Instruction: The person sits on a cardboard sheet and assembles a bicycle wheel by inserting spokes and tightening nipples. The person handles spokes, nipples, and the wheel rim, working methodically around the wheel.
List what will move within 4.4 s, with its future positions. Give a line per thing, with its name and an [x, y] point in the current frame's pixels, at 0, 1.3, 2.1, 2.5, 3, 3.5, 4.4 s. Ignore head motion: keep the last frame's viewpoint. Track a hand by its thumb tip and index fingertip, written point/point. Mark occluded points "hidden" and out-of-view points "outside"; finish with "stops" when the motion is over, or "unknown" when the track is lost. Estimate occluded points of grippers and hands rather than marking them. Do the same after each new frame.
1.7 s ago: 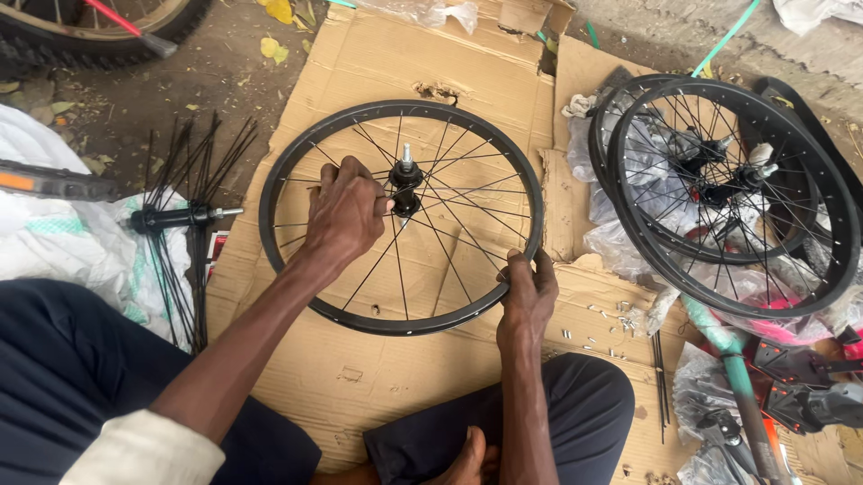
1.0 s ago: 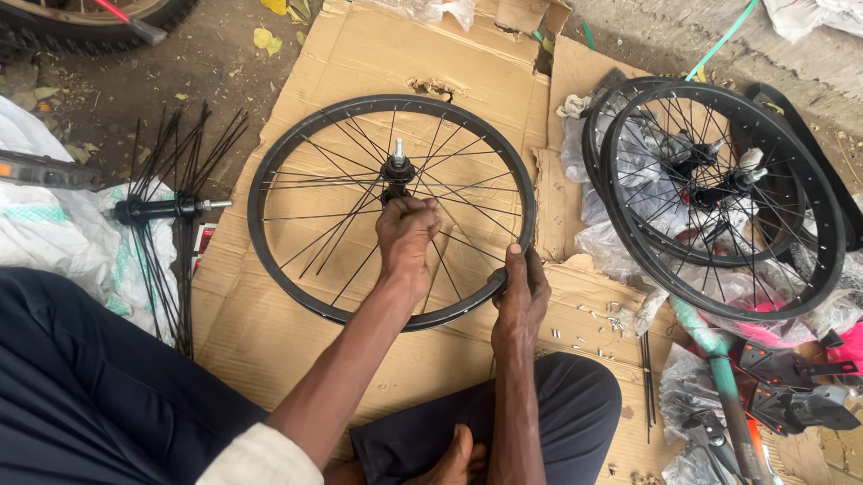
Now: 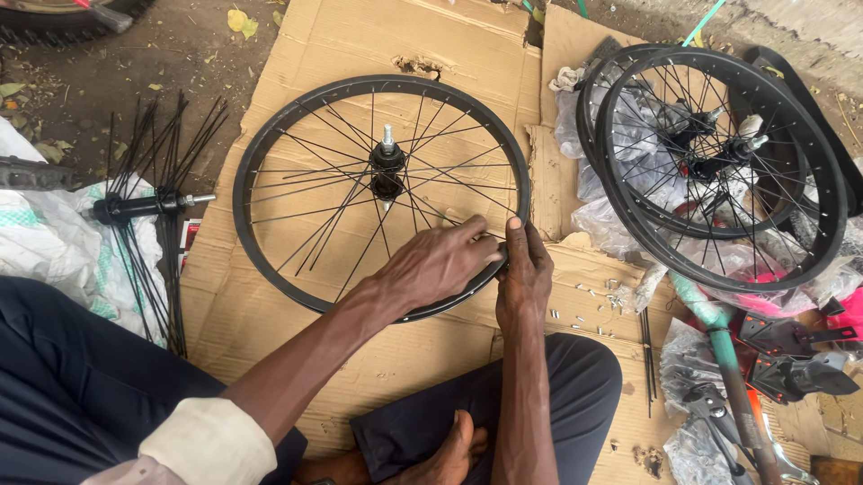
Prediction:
left hand: [483, 254]/[477, 248] [497, 235]/[490, 226] [500, 235]/[494, 225] [498, 235]/[499, 222] [497, 231]/[498, 225] [500, 227]/[500, 224] [502, 226]/[502, 223]
right hand: [515, 221]/[505, 220] [512, 254]/[514, 246] stops

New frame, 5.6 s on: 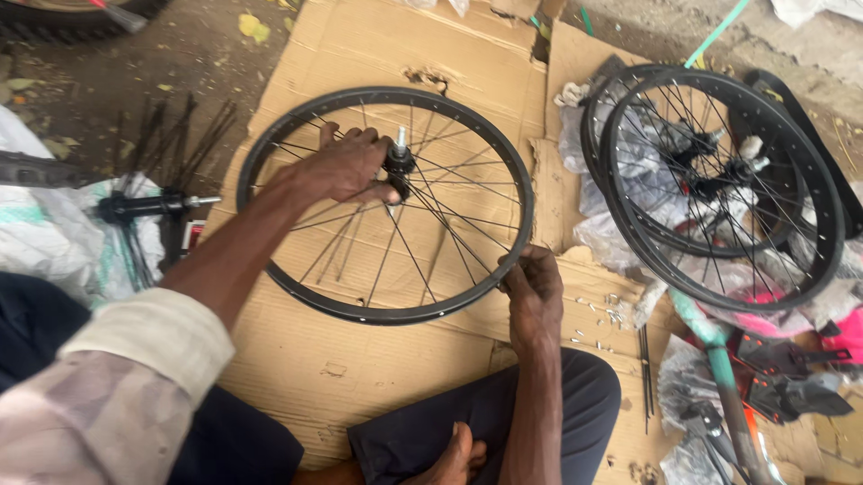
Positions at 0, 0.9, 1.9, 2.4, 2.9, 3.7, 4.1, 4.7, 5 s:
partly laced black bicycle wheel: [386, 202] [390, 199] [374, 192] stops
left hand: [393, 205]/[382, 167] [362, 182]/[367, 155] [314, 168]/[333, 119] [479, 247]/[469, 234] [392, 251]/[417, 225] [482, 239]/[484, 239] [479, 241]/[476, 251] stops
right hand: [508, 260]/[513, 253] [521, 244]/[521, 235] [501, 241]/[498, 242] [503, 240]/[504, 235] [502, 237]/[504, 232] [519, 259]/[521, 250] [510, 259]/[516, 265] [493, 260]/[497, 257] [488, 264]/[497, 263]

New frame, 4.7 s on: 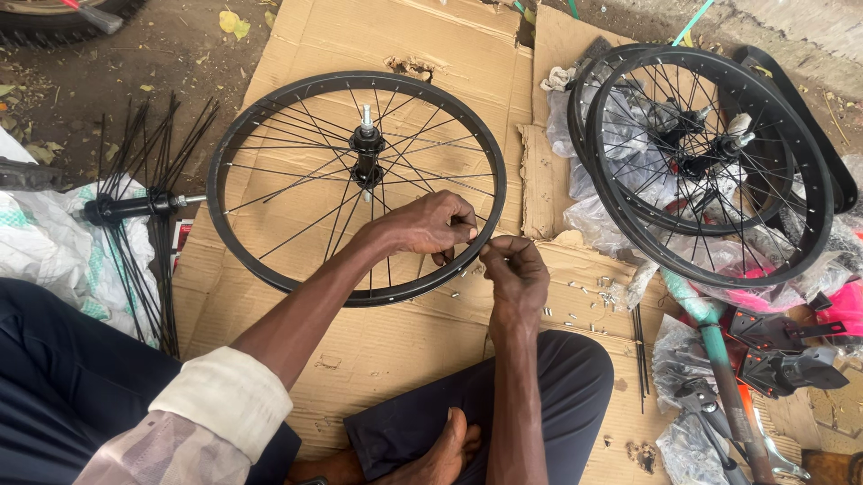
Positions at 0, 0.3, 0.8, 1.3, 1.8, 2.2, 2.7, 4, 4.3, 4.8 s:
left hand: [475, 234]/[468, 242] [474, 235]/[468, 242] [473, 234]/[468, 241] [477, 231]/[473, 236] [471, 233]/[470, 240] [477, 231]/[470, 238] [473, 237]/[472, 238] [478, 231]/[486, 196] stops
right hand: [485, 248]/[489, 244] [480, 252]/[489, 251] [475, 254]/[482, 251] [486, 246]/[491, 238] [482, 248]/[487, 247] [480, 248]/[488, 247] [479, 250]/[493, 244] [465, 277]/[470, 274] [474, 266]/[474, 263] [490, 253]/[488, 249]

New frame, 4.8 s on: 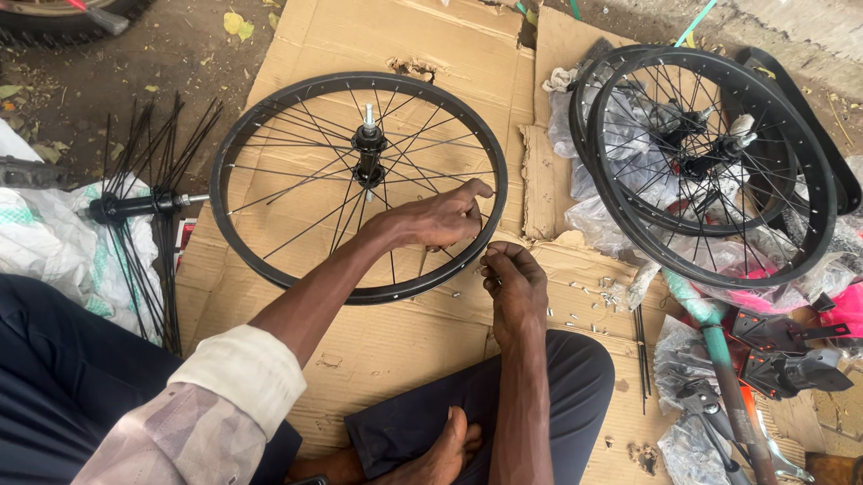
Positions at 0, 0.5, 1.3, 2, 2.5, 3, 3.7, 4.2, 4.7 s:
left hand: [480, 227]/[488, 193] [364, 180]/[370, 135] [357, 161]/[340, 159] [308, 152]/[345, 134] [395, 169]/[403, 177] [367, 154]/[397, 177] [453, 213]/[421, 196] [471, 243]/[470, 230] [470, 225]/[468, 214]
right hand: [491, 253]/[490, 249] [473, 241]/[469, 262] [471, 243]/[472, 264] [477, 240]/[475, 260] [478, 234]/[479, 255] [481, 234]/[479, 253] [493, 218]/[491, 236] [509, 215]/[509, 210] [489, 243]/[492, 238]

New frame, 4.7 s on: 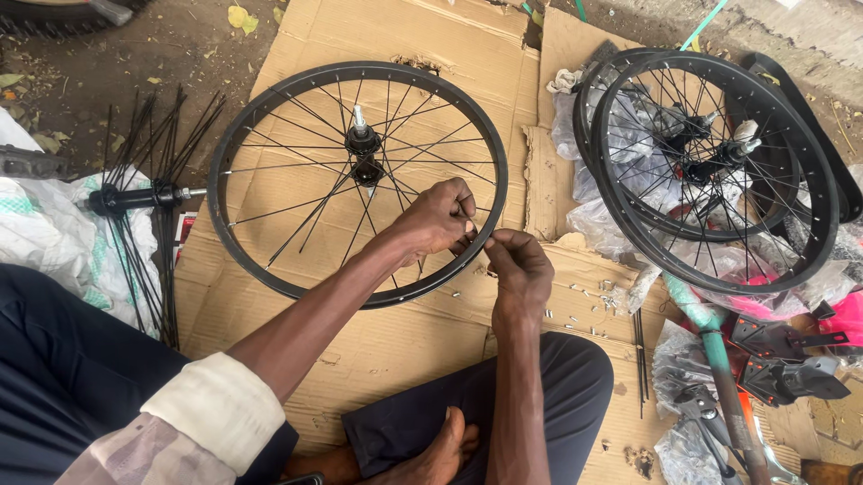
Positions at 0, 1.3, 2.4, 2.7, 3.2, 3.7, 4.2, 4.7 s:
left hand: [471, 225]/[469, 214] [485, 229]/[493, 197] [476, 226]/[486, 195] [473, 227]/[485, 194] [479, 234]/[489, 194] [495, 184]/[497, 184] [482, 230]/[474, 232] [475, 228]/[477, 221]
right hand: [490, 243]/[493, 238] [483, 237]/[484, 235] [481, 241]/[484, 237] [494, 235]/[491, 234] [513, 249]/[512, 247] [500, 240]/[500, 242] [500, 235]/[499, 238] [502, 245]/[503, 234]

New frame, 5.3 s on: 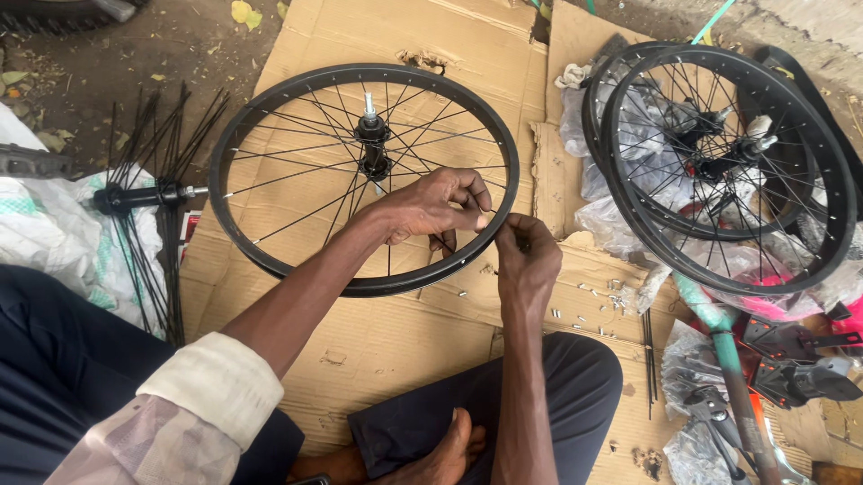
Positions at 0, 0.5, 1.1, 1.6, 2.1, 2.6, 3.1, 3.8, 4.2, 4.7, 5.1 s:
left hand: [484, 225]/[480, 214] [484, 226]/[480, 213] [484, 226]/[483, 210] [485, 226]/[480, 214] [484, 226]/[480, 213] [501, 228]/[485, 205] [492, 223]/[498, 191] [506, 223]/[506, 179] [365, 140]/[368, 93] [344, 130]/[355, 115] [370, 173]/[359, 167]
right hand: [501, 225]/[505, 221] [501, 221]/[504, 218] [488, 236]/[496, 234] [486, 240]/[497, 241] [486, 238]/[491, 233] [485, 238]/[491, 232] [489, 236]/[488, 235] [486, 240]/[490, 232] [505, 255]/[513, 232] [508, 240]/[506, 248] [496, 234]/[493, 245]

